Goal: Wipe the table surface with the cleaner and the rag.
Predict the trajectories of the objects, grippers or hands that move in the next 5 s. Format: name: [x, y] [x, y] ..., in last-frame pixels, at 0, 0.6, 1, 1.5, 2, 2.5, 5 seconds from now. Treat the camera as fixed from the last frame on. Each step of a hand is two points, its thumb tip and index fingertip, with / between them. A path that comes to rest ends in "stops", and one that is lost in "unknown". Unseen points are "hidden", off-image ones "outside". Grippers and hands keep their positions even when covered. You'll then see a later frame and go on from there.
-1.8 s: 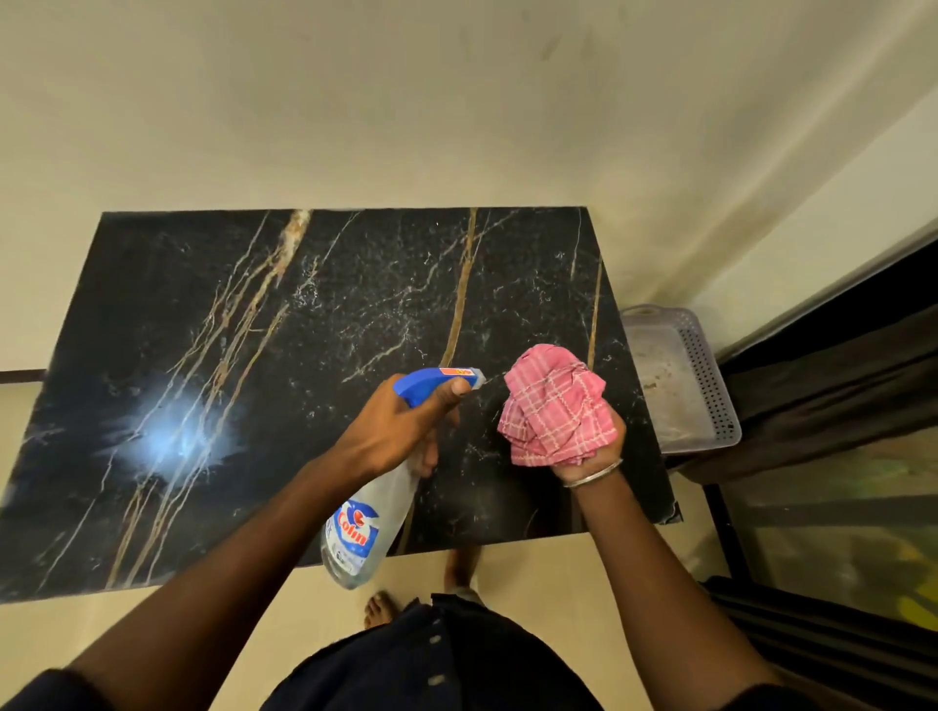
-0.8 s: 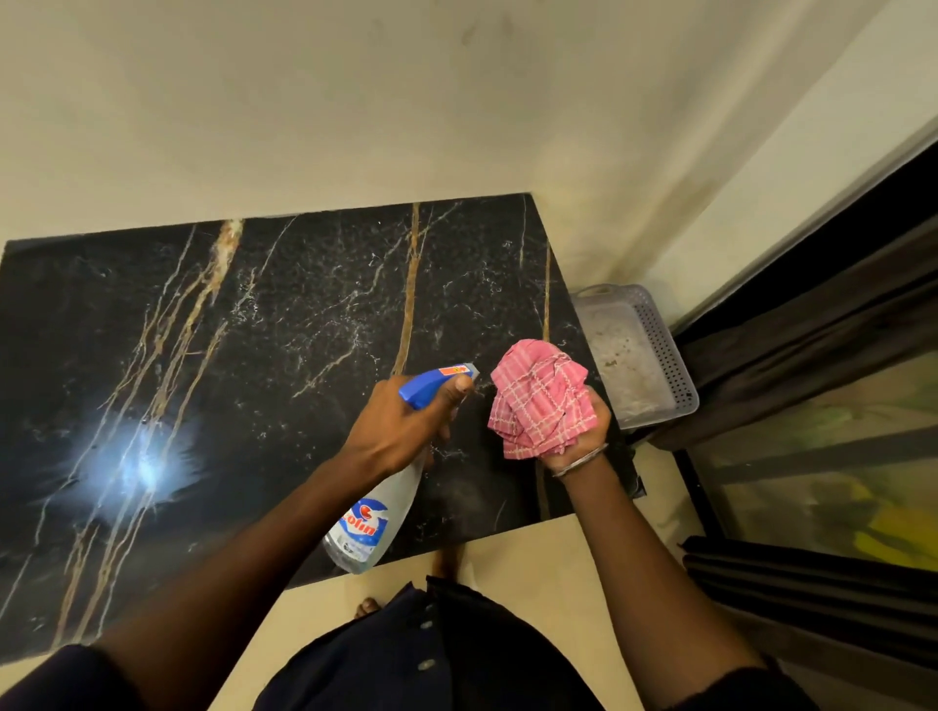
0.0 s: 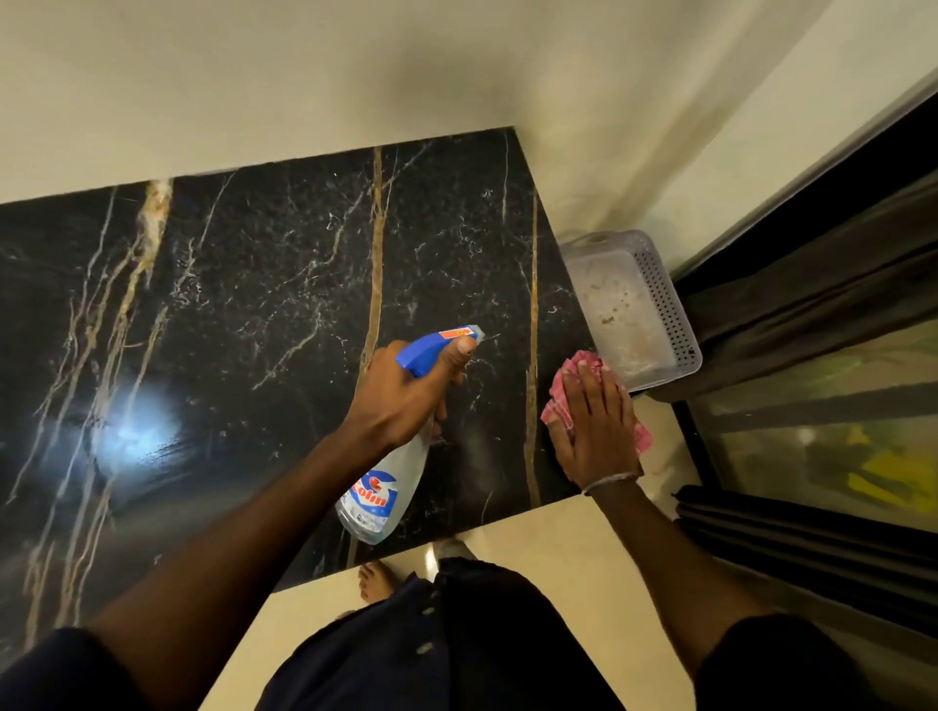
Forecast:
clear Colin spray bottle with blue trigger head: [397, 447] [401, 285] [410, 251] [430, 294] [415, 351] [397, 341] hidden
pink checked rag: [592, 410] [519, 196] [503, 160] [548, 268] [599, 406] [584, 369] hidden
left hand: [462, 335]/[454, 380] [432, 176]/[436, 234] [439, 142]/[441, 201] [470, 174]/[473, 219] [447, 234]/[447, 287] [422, 220]/[430, 274] unknown
right hand: [555, 415]/[574, 371] [494, 215]/[494, 178] [480, 171]/[474, 142] [524, 286]/[520, 248] [572, 427]/[570, 381] [556, 390]/[556, 344] unknown

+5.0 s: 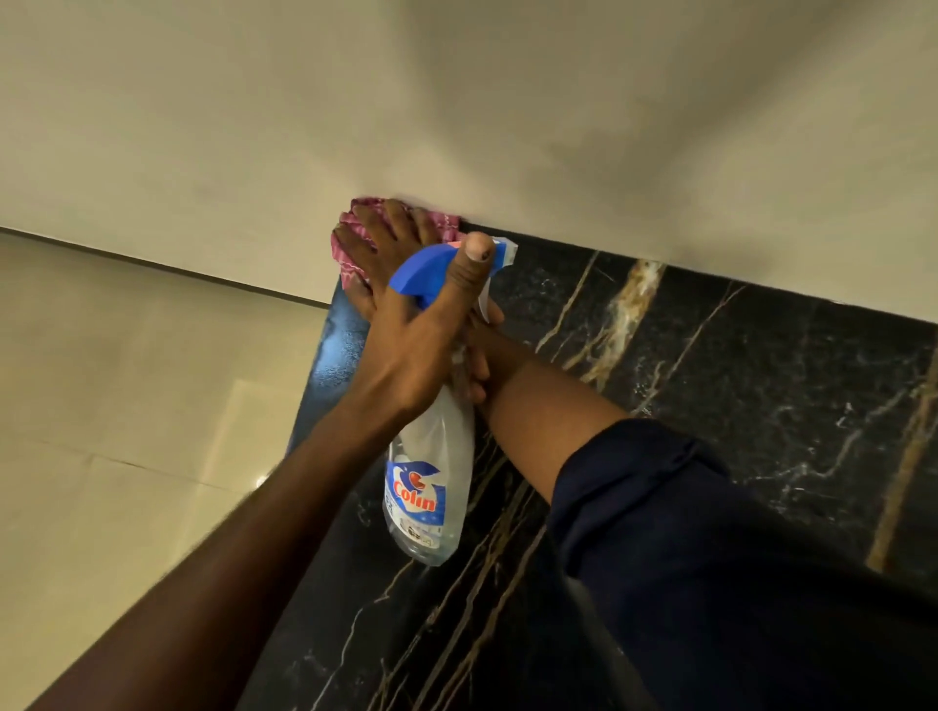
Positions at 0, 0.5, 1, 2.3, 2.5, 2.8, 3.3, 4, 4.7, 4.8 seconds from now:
clear Colin spray bottle with blue trigger head: hidden [513, 457] [841, 544] [643, 531] [486, 508] [335, 500] [267, 566] outside outside outside
pink checked rag: hidden hidden [808, 341] [715, 331] [561, 289] [424, 252] [393, 303] [332, 527] [298, 706] outside

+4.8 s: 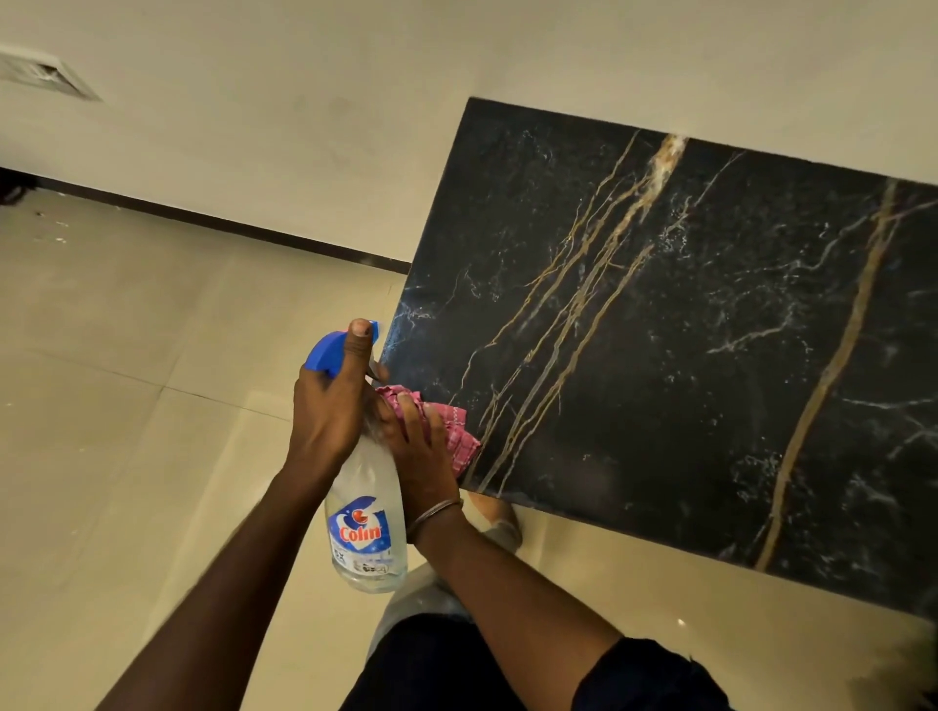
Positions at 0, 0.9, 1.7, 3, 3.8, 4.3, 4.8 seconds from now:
clear Colin spray bottle with blue trigger head: [362, 468] [390, 315] [396, 249] [463, 514] [612, 474] [788, 488] outside
pink checked rag: [428, 428] [474, 239] [497, 163] [572, 465] [689, 480] [834, 517] outside
left hand: [353, 316]/[372, 349] [408, 181]/[417, 223] [416, 121]/[423, 168] [520, 369]/[514, 404] [719, 353]/[687, 385] [888, 356]/[854, 385] outside
right hand: [357, 469]/[366, 416] [431, 248]/[444, 200] [456, 165]/[471, 130] [522, 475]/[538, 427] [630, 476]/[652, 433] [772, 518]/[797, 465] outside

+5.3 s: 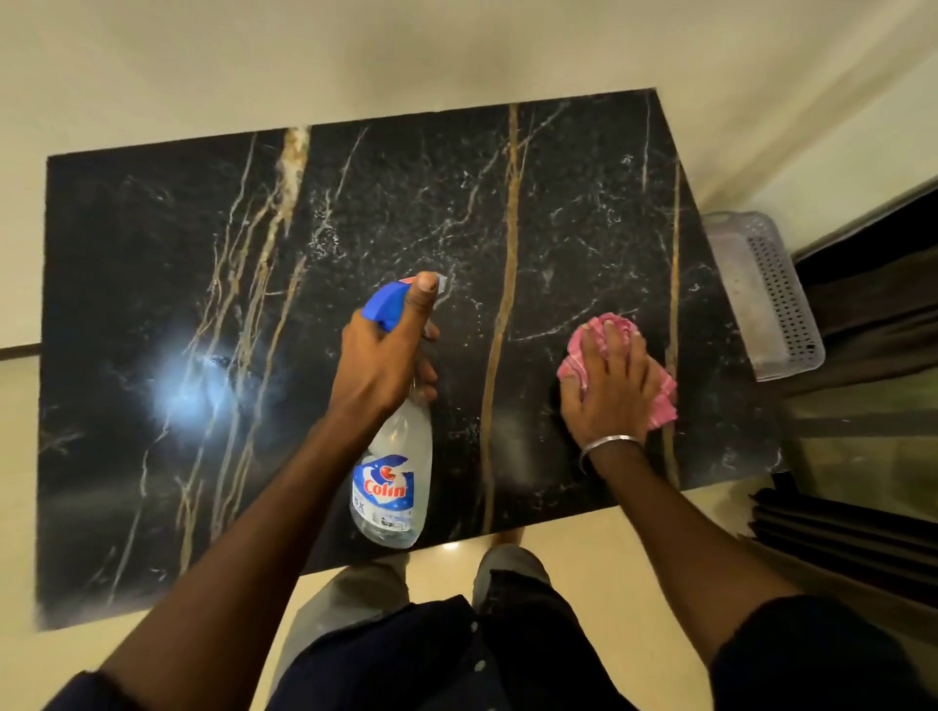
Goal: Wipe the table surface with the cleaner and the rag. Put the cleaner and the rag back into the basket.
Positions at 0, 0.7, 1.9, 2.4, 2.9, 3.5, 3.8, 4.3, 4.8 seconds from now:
clear Colin spray bottle with blue trigger head: [397, 425] [90, 387] [251, 353] [204, 387] [187, 399] [270, 301] [586, 206] [916, 193] [798, 256]
pink checked rag: [619, 372] [222, 343] [497, 355] [381, 364] [382, 369] [475, 263] [681, 235] [836, 253] [763, 300]
left hand: [427, 275]/[439, 299] [73, 240]/[107, 279] [240, 193]/[281, 231] [164, 229]/[224, 259] [202, 305]/[209, 320] [281, 207]/[289, 223] [641, 106]/[624, 134] outside [822, 246]/[802, 227]
right hand: [570, 377]/[588, 335] [162, 358]/[173, 329] [453, 366]/[472, 320] [358, 360]/[368, 309] [368, 370]/[389, 347] [479, 257]/[495, 239] [690, 227]/[696, 221] [841, 242]/[826, 247] [768, 298]/[763, 291]

